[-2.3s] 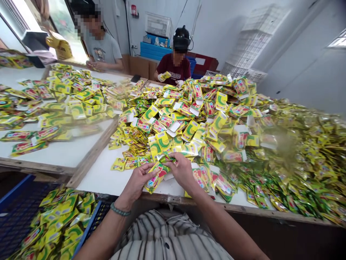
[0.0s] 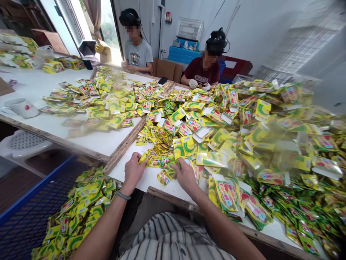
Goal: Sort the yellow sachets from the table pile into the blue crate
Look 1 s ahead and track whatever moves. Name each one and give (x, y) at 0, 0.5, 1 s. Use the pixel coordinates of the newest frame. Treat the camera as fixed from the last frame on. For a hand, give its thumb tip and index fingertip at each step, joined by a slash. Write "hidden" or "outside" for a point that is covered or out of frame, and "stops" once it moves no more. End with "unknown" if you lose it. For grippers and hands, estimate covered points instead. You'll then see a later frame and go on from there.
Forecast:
small yellow sachet: (143, 157) (172, 174) (190, 181)
small yellow-green sachet: (173, 167) (184, 175) (198, 184)
left hand: (146, 160)/(142, 158) (175, 176)/(172, 170) (191, 184)/(188, 179)
right hand: (172, 164)/(173, 165) (184, 171)/(184, 170) (194, 183)/(193, 184)

